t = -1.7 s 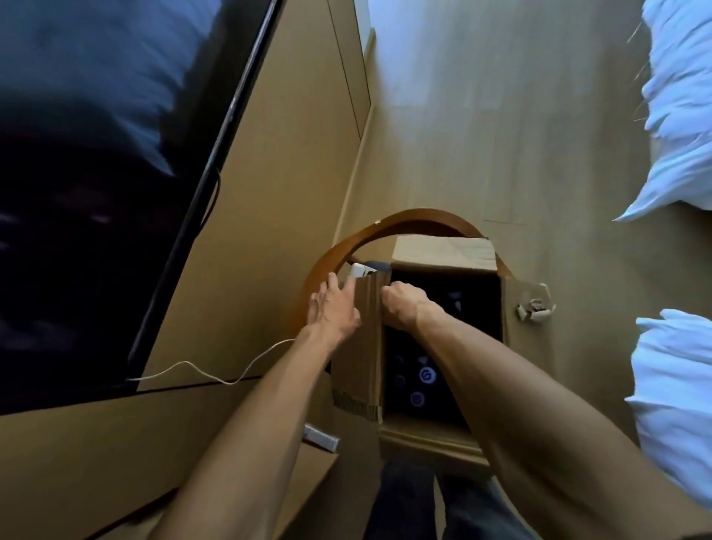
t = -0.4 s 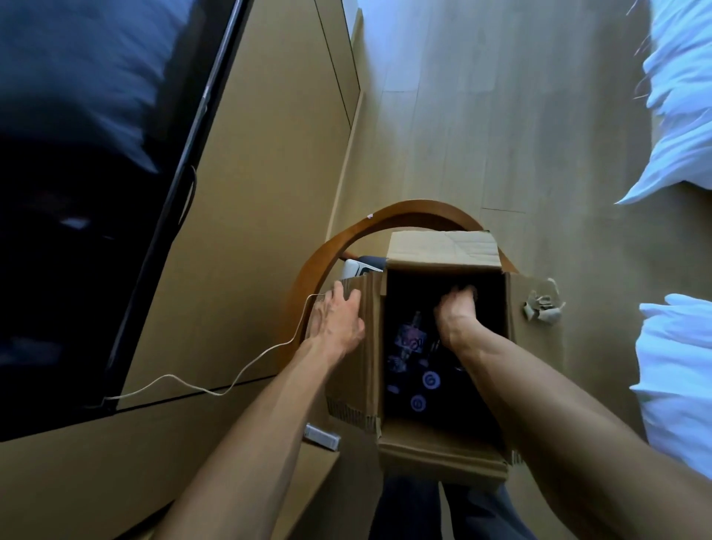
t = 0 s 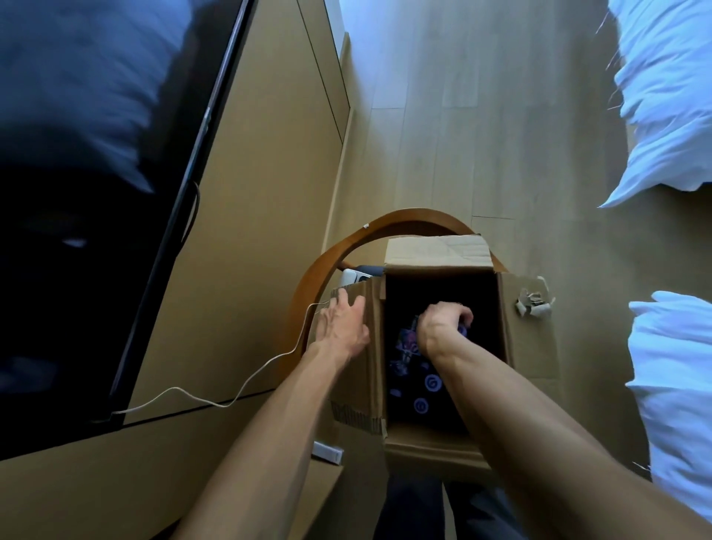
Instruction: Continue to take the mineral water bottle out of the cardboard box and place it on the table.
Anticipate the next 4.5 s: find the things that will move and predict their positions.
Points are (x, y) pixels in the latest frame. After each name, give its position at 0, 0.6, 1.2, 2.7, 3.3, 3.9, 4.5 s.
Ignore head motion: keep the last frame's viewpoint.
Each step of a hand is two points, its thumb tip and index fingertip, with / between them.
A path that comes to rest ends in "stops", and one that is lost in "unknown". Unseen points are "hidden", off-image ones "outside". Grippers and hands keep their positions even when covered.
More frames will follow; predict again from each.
clear Ganten water bottle: (454, 332) (371, 366) (15, 470) hidden hidden hidden hidden
left hand: (363, 323)/(361, 308) (310, 310)/(318, 300) (38, 441)/(112, 438) unknown
right hand: (450, 340)/(447, 335) (366, 289)/(374, 276) outside unknown

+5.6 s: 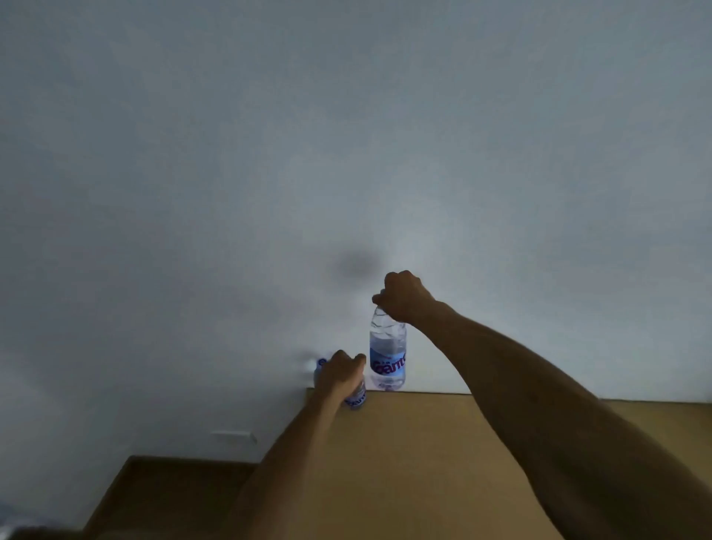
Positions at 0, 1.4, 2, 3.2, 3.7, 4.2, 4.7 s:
clear Ganten water bottle: (387, 347) (365, 378) (367, 379) (365, 386) stops
clear Ganten water bottle: (320, 371) (333, 382) (333, 379) (330, 382) stops
left hand: (360, 359)/(352, 367) (351, 375)/(317, 353) (352, 377)/(319, 357) (326, 370)/(318, 355) (327, 375)/(319, 355) (325, 372)/(320, 361) (326, 371)/(317, 368)
right hand: (376, 296)/(389, 296) (371, 366)/(368, 364) (379, 373)/(375, 370) (342, 366)/(350, 361) (354, 366)/(351, 366) (366, 373)/(358, 359) (376, 371)/(375, 368)

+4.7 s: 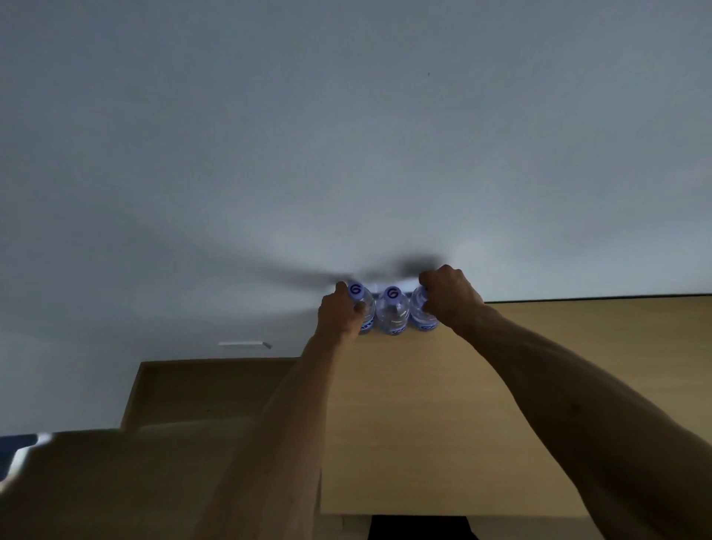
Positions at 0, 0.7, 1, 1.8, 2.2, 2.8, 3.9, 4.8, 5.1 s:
left hand: (361, 302)/(346, 296) (355, 291)/(345, 276) (370, 262)/(370, 251) outside unknown
right hand: (435, 298)/(432, 293) (460, 291)/(457, 278) (477, 258)/(467, 251) outside unknown

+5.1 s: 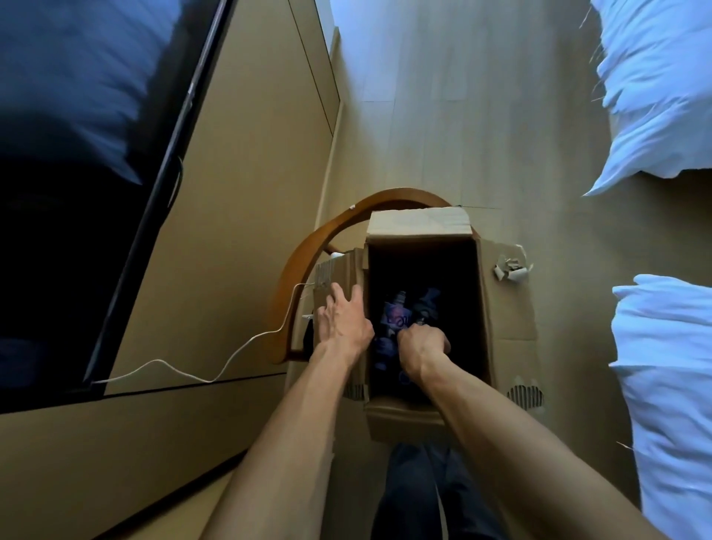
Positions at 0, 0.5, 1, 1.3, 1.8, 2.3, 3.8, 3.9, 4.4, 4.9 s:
clear Ganten water bottle: (417, 359) (424, 349) (414, 269) (149, 108) hidden hidden hidden hidden hidden hidden
left hand: (362, 320)/(354, 282) (346, 303)/(342, 263) (310, 249)/(308, 198) (261, 264)/(205, 189) outside unknown
right hand: (416, 348)/(415, 343) (426, 328)/(425, 327) (387, 183)/(411, 190) unknown

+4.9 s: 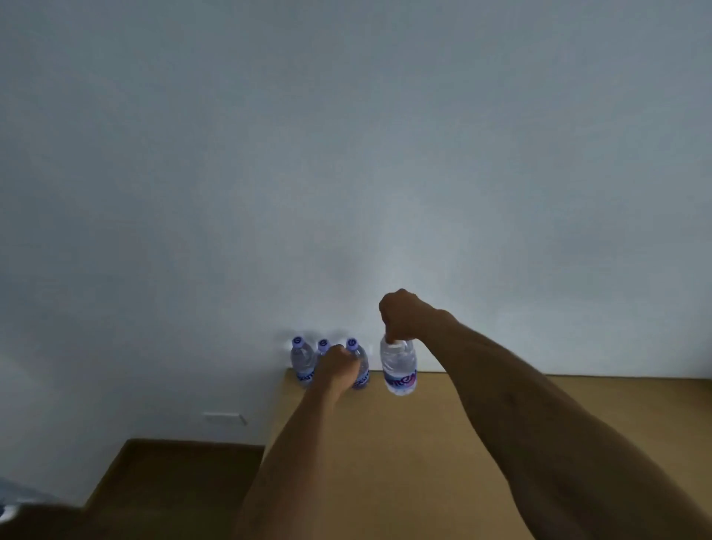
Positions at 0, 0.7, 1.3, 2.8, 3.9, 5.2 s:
clear Ganten water bottle: (398, 363) (371, 352) (369, 345) (400, 369) hidden hidden
left hand: (347, 360)/(346, 353) (343, 375)/(341, 375) (342, 352)/(340, 349) outside outside unknown
right hand: (390, 335)/(392, 326) (377, 344)/(373, 342) (375, 336)/(370, 326) outside unknown

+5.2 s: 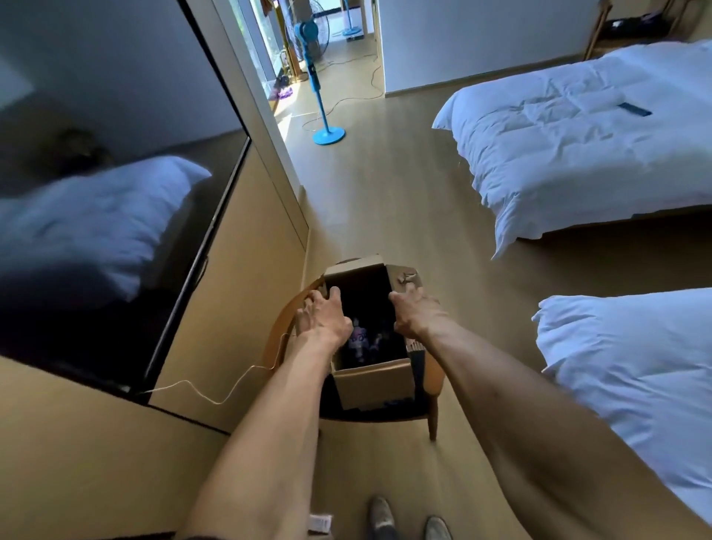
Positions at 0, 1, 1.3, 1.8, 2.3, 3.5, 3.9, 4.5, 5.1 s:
clear Ganten water bottle: (358, 340) (358, 340) (358, 340) (358, 340) (364, 349) (357, 346) (371, 307) (320, 218) (214, 225)
left hand: (341, 319)/(334, 295) (332, 297)/(327, 282) (333, 313)/(326, 296) (332, 307)/(319, 285) (327, 317)/(313, 303) (330, 320)/(315, 304) (313, 298)/(306, 273) (309, 242)/(297, 232) (245, 243)/(248, 248)
right hand: (398, 322)/(394, 302) (357, 296)/(353, 290) (363, 316)/(365, 312) (355, 329)/(352, 310) (346, 331)/(350, 320) (343, 344)/(367, 338) (345, 294)/(364, 292) (297, 190)/(318, 190) (157, 171)/(168, 164)

